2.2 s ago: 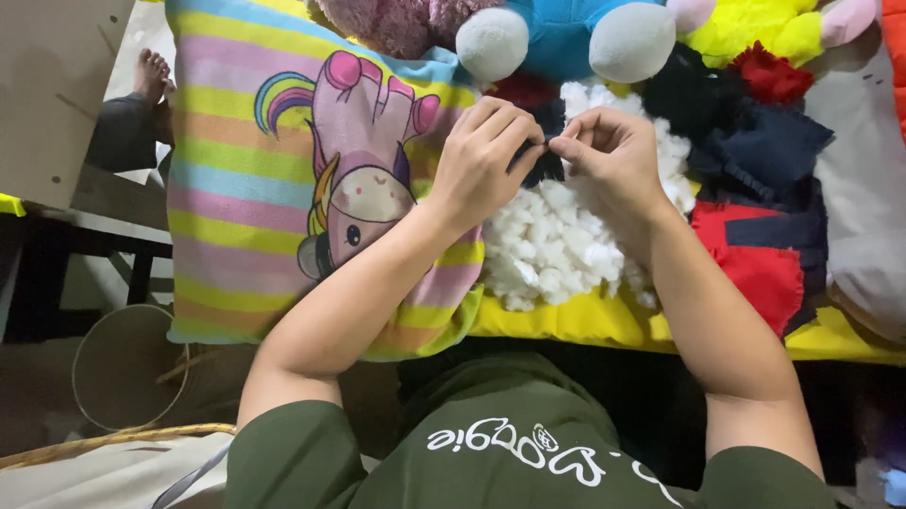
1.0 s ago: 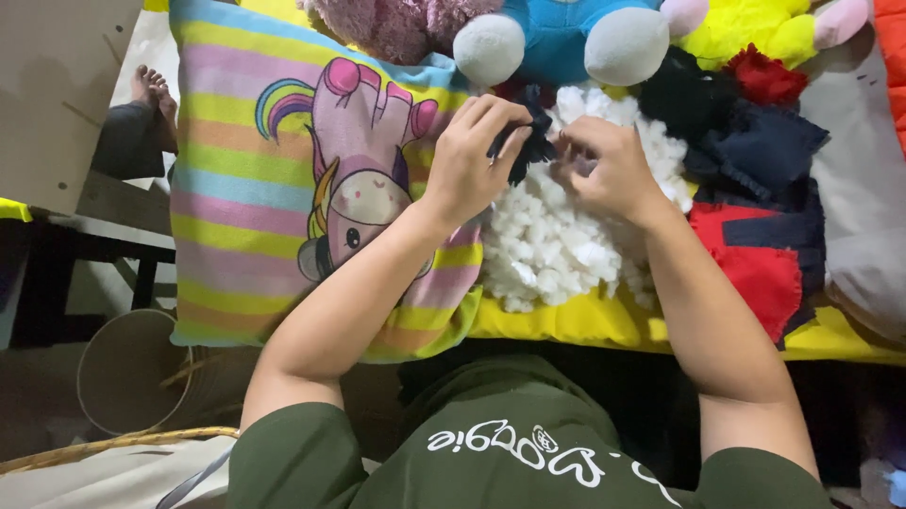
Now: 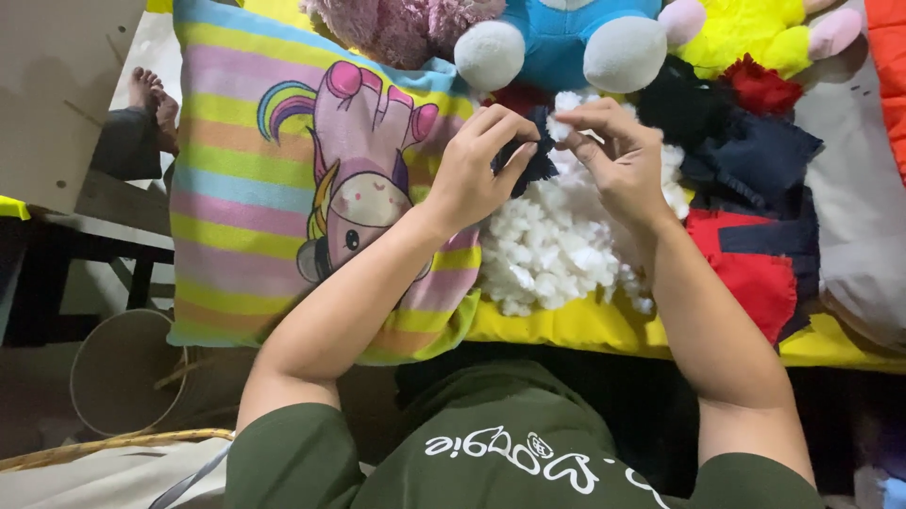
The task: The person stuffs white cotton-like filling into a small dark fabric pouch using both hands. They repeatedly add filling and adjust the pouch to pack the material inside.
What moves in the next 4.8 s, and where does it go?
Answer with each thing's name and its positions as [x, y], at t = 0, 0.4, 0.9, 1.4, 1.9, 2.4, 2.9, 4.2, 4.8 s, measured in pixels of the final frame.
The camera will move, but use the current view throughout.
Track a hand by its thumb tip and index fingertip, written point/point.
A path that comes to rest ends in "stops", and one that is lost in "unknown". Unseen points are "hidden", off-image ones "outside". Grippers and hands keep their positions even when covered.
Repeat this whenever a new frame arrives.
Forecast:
small white cotton tuft: [561, 127] [555, 138] [554, 142] [547, 138] [540, 137] [540, 136] hidden hidden hidden
right hand: [566, 130]/[560, 117] [554, 142]/[556, 137] [550, 143]/[555, 131] [541, 143]/[552, 138] [536, 150]/[543, 135] [544, 146]/[544, 134] [554, 153]/[539, 150] [555, 147]/[566, 133] [546, 149]/[554, 138]

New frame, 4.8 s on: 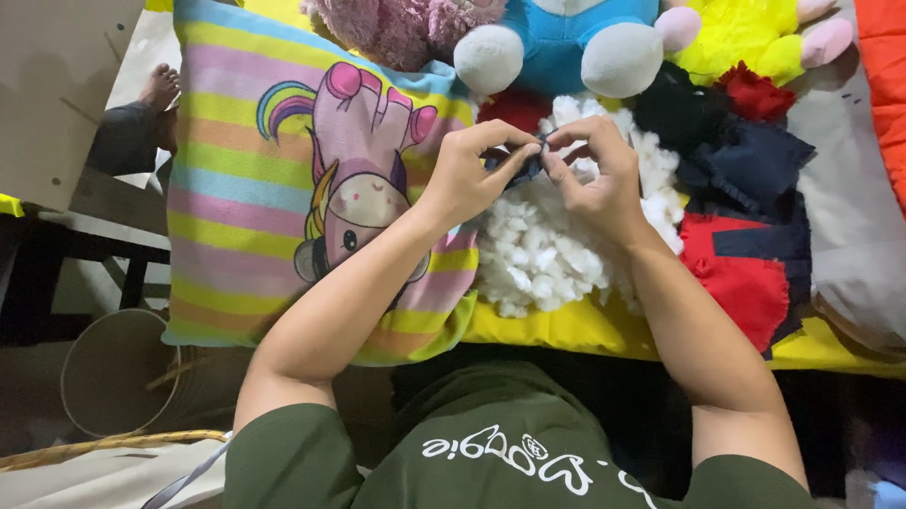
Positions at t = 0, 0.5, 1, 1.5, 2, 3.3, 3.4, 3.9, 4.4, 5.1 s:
small dark fabric pouch: [527, 161] [527, 155] [529, 154] [534, 145] [536, 144] [540, 141] [544, 139] [548, 123] [557, 113] [557, 140]
small white cotton tuft: hidden hidden hidden [500, 164] [501, 161] [499, 155] [498, 153] [507, 105] [507, 108] [534, 120]
left hand: [531, 146]/[537, 141] [536, 161]/[552, 138] [529, 153]/[549, 135] [538, 169]/[547, 120] [538, 169]/[541, 128] [539, 155]/[537, 140] [536, 152]/[539, 132] [508, 129]/[501, 104] [503, 109]/[515, 97] [535, 145]/[533, 136]
right hand: [545, 149]/[553, 138] [554, 137]/[559, 140] [521, 167]/[538, 150] [546, 147]/[551, 146] [544, 153]/[555, 154] [530, 161]/[551, 152] [535, 158]/[562, 146] [566, 148]/[579, 126] [581, 121]/[587, 117] [548, 150]/[548, 111]

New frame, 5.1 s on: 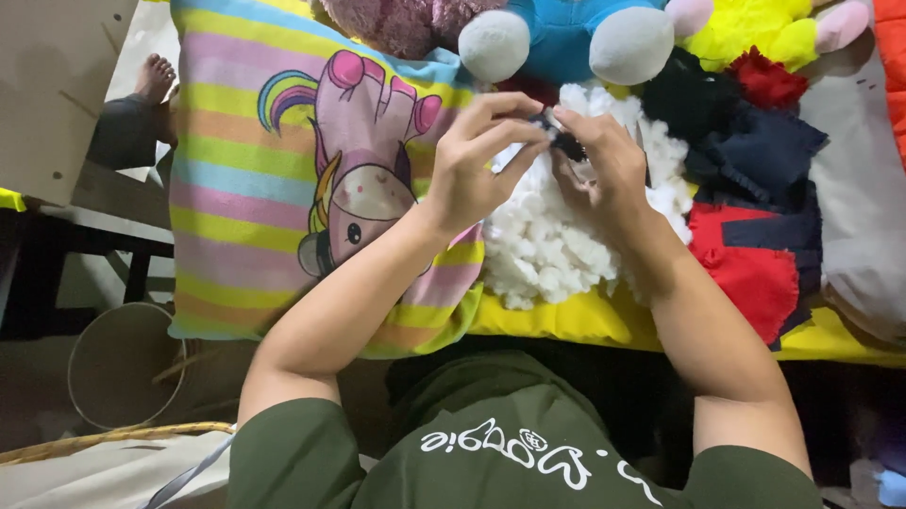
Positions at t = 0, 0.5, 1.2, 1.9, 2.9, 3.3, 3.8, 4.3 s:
small dark fabric pouch: [565, 141] [556, 158] [532, 146] [539, 137] [548, 139] [548, 137] [546, 140] [543, 151]
small white cotton tuft: [542, 122] [559, 127] [581, 134] [593, 140] [554, 146] [551, 139] [546, 143] [546, 150]
left hand: [543, 146]/[541, 137] [545, 148]/[555, 146] [516, 156]/[541, 129] [526, 141]/[543, 130] [535, 155]/[550, 147] [533, 152]/[538, 136] [529, 143]/[539, 120] [536, 151]/[539, 138]
right hand: [555, 151]/[556, 112] [539, 152]/[535, 136] [572, 133]/[569, 127] [584, 135]/[587, 126] [553, 149]/[562, 144] [550, 144]/[555, 141] [554, 147]/[549, 144] [552, 154]/[549, 148]

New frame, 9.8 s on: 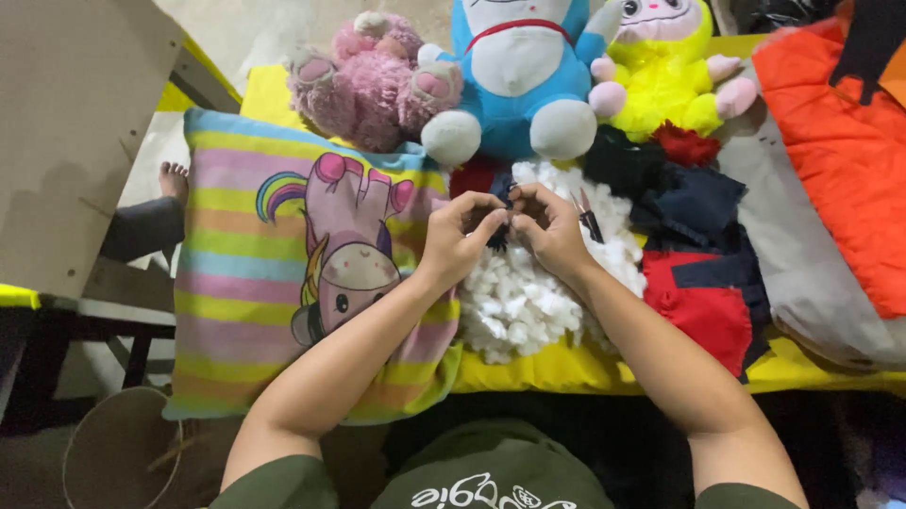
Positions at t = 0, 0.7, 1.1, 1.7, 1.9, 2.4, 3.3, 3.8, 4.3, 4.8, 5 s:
pile of white cotton filling: [538, 280] [538, 280] [538, 280] [538, 280] [538, 280] [546, 259] [541, 252] [543, 255] stops
left hand: [499, 212]/[500, 205] [504, 220]/[501, 205] [500, 218]/[497, 205] [496, 224]/[493, 212] [495, 219]/[491, 213] [493, 215]/[489, 209] [485, 217]/[489, 209] [482, 212]/[493, 208] stops
right hand: [509, 217]/[509, 201] [522, 212]/[515, 214] [529, 205]/[525, 199] [619, 316]/[623, 279] [560, 390]/[573, 312] [568, 305]/[573, 280] [560, 304]/[563, 289] [542, 294]/[561, 300] [535, 327]/[546, 318] [541, 338]/[543, 312] [568, 331]/[560, 315]

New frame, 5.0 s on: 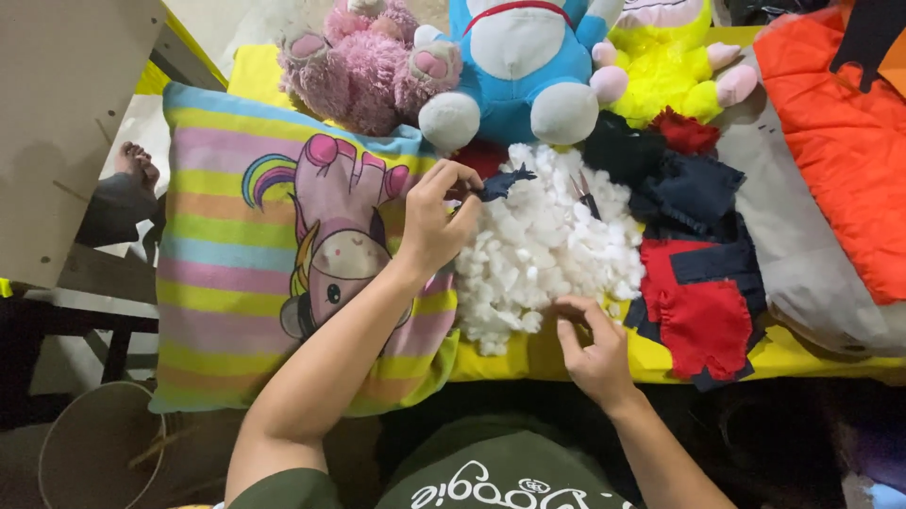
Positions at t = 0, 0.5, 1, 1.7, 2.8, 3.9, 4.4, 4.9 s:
small dark fabric pouch: [501, 184] [501, 184] [501, 184] [501, 177] [504, 206] [469, 152] [446, 139] [414, 143]
left hand: [472, 195]/[480, 187] [475, 201]/[479, 187] [474, 195]/[482, 188] [478, 188]/[487, 178] [491, 196]/[498, 195] [452, 154]/[448, 154] [445, 157]/[423, 153] [401, 154]/[391, 149]
right hand: [561, 318]/[553, 303] [501, 365]/[507, 327] [527, 328]/[521, 310] [593, 276]/[602, 259] [521, 205]/[509, 195] [574, 241]/[555, 234] [560, 183]/[571, 175] [487, 205]/[485, 202]

